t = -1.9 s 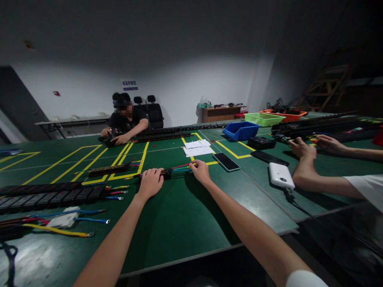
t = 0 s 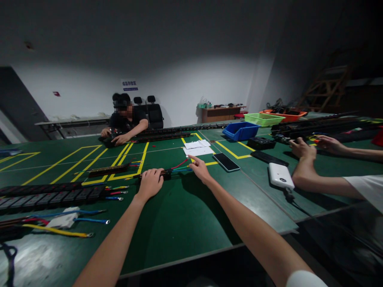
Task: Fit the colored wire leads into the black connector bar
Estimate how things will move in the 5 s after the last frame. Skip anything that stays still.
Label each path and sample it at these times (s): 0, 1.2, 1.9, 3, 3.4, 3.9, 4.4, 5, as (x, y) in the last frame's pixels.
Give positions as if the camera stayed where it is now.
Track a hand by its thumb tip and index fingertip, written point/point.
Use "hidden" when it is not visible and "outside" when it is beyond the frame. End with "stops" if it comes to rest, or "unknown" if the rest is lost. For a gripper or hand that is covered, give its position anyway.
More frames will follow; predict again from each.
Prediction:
right hand: (190, 165)/(187, 156) (190, 165)/(185, 154) (192, 166)/(187, 156) (189, 161)/(188, 160) (189, 161)/(188, 163) stops

